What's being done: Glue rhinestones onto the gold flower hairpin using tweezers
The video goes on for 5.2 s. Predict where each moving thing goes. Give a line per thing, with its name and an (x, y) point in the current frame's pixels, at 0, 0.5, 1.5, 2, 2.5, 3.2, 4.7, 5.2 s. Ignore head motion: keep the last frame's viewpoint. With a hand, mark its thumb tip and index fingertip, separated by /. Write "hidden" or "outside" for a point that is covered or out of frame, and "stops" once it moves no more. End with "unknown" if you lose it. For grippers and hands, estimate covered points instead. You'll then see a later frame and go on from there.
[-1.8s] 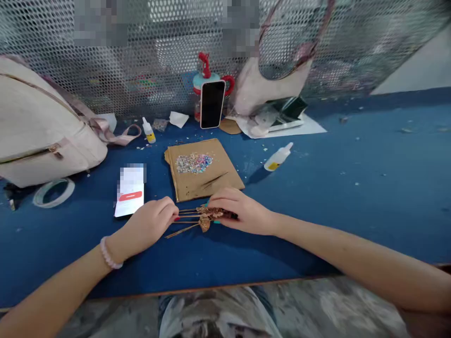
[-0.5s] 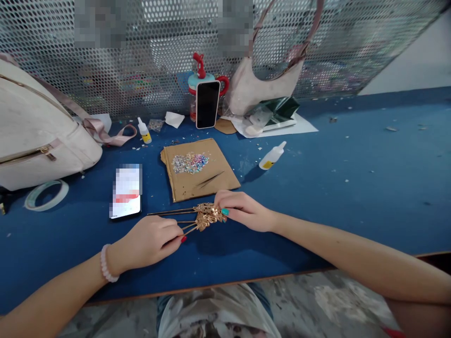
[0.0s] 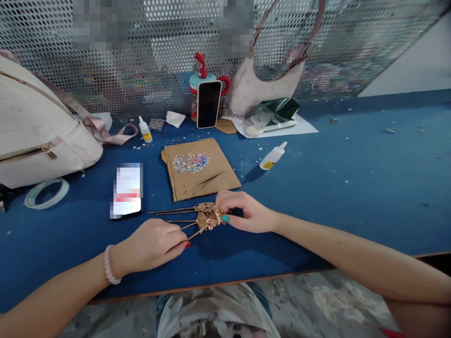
gold flower hairpin: (209, 223) (223, 225) (223, 223) (224, 222) (221, 221) (220, 222) (208, 207) (209, 207)
bunch of gold hairpins: (194, 213) (195, 215) (186, 216) (189, 203) (152, 179) (155, 187) (158, 189) (158, 189)
left hand: (187, 244)/(184, 246) (185, 238)/(189, 213) (160, 218)/(164, 223) (161, 214)/(165, 217) (133, 199)/(137, 203) (148, 211)/(157, 194) (176, 225)/(188, 218) (175, 224)/(187, 218)
right hand: (222, 218)/(233, 223) (234, 212)/(240, 220) (230, 209)/(241, 217) (229, 208)/(240, 216) (229, 209)/(239, 216) (225, 209)/(236, 216) (223, 196)/(230, 201) (285, 145)/(315, 107)

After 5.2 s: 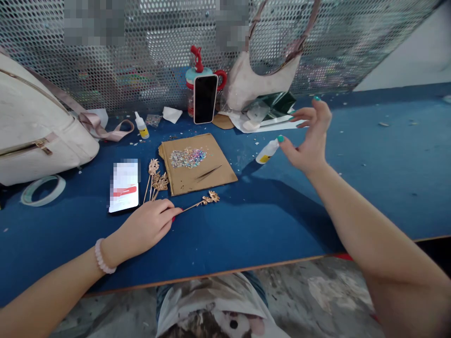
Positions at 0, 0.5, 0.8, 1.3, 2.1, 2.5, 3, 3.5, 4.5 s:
large white glue bottle with yellow label: (268, 151) (266, 149) (247, 161) (232, 183) (232, 185) (231, 186) (232, 180) (232, 183) (229, 185)
left hand: (172, 217)/(184, 212) (171, 219)/(183, 213) (170, 220)/(183, 212) (168, 221)/(183, 215) (170, 230)/(186, 221) stops
right hand: (279, 138)/(307, 100) (259, 155)/(255, 151) (243, 175)/(241, 165) (231, 193)/(225, 182) (233, 193)/(227, 182) (237, 188)/(227, 177) (242, 180)/(232, 171) (236, 174)/(229, 174) (225, 179)/(228, 178)

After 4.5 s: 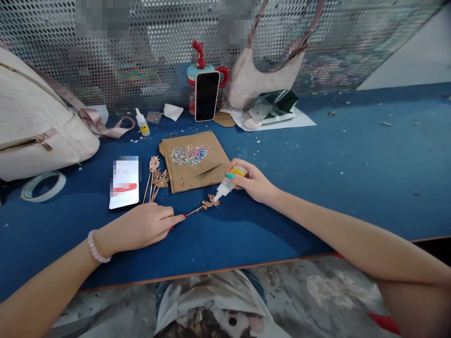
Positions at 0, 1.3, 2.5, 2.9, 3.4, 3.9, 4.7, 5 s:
right hand: (226, 176)/(229, 176) (224, 177)/(228, 176) (225, 177)/(229, 176) (234, 165)/(233, 169) (227, 180)/(225, 176) (226, 189)/(225, 183) (225, 193)/(225, 189) (224, 192)/(226, 189)

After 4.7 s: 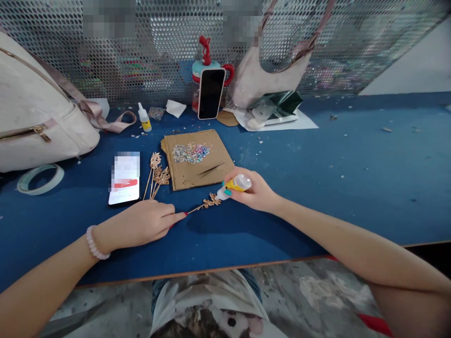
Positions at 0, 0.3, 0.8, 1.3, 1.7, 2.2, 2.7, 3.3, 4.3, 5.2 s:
gold flower hairpin: (206, 204) (206, 204) (206, 204) (205, 202) (205, 197) stops
large white glue bottle with yellow label: (234, 186) (234, 186) (233, 179) (231, 181) (236, 173) stops
left hand: (172, 223)/(188, 215) (172, 222)/(188, 214) (171, 222)/(187, 214) (190, 211)/(187, 210) (189, 205)/(189, 208) (190, 202)/(203, 194) stops
right hand: (227, 192)/(228, 187) (226, 191)/(228, 188) (229, 180)/(232, 174) (228, 179)/(231, 175) (233, 168)/(234, 168) (231, 170)/(237, 172) stops

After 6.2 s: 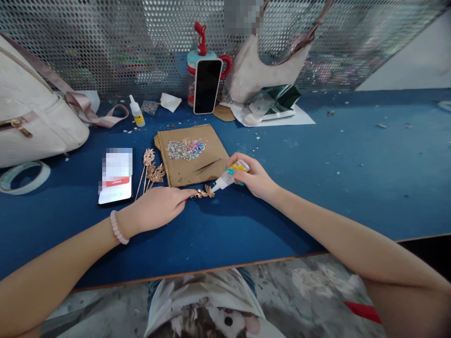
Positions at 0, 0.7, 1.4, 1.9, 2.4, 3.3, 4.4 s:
gold flower hairpin: (199, 193) (200, 193) (200, 194) (200, 194) (200, 194) (201, 194) (210, 197)
large white glue bottle with yellow label: (231, 175) (230, 174) (232, 176) (232, 175) (231, 175) (233, 175) (250, 172)
right hand: (226, 173)/(230, 171) (226, 174)/(229, 171) (229, 174)/(231, 172) (229, 173)/(231, 171) (229, 175)/(231, 172) (231, 174)/(233, 171) (248, 171)/(248, 167)

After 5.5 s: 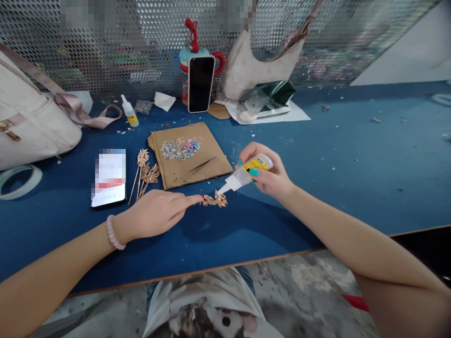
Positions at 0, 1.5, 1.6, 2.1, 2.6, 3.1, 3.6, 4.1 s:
gold flower hairpin: (207, 200) (208, 203) (208, 204) (208, 204) (208, 205) (206, 198) (203, 190) (203, 191)
large white glue bottle with yellow label: (246, 173) (246, 177) (245, 179) (243, 183) (244, 179) (248, 169) (246, 166) (244, 167)
left hand: (184, 208)/(202, 199) (184, 209)/(201, 202) (185, 210)/(201, 202) (184, 211)/(200, 202) (184, 211)/(200, 203) (183, 206)/(200, 196) (181, 200)/(194, 191) (182, 200)/(196, 190)
right hand: (248, 172)/(243, 166) (245, 180)/(243, 172) (245, 182)/(242, 174) (242, 186)/(240, 179) (243, 182)/(242, 176) (251, 169)/(247, 161) (252, 170)/(246, 158) (248, 171)/(243, 160)

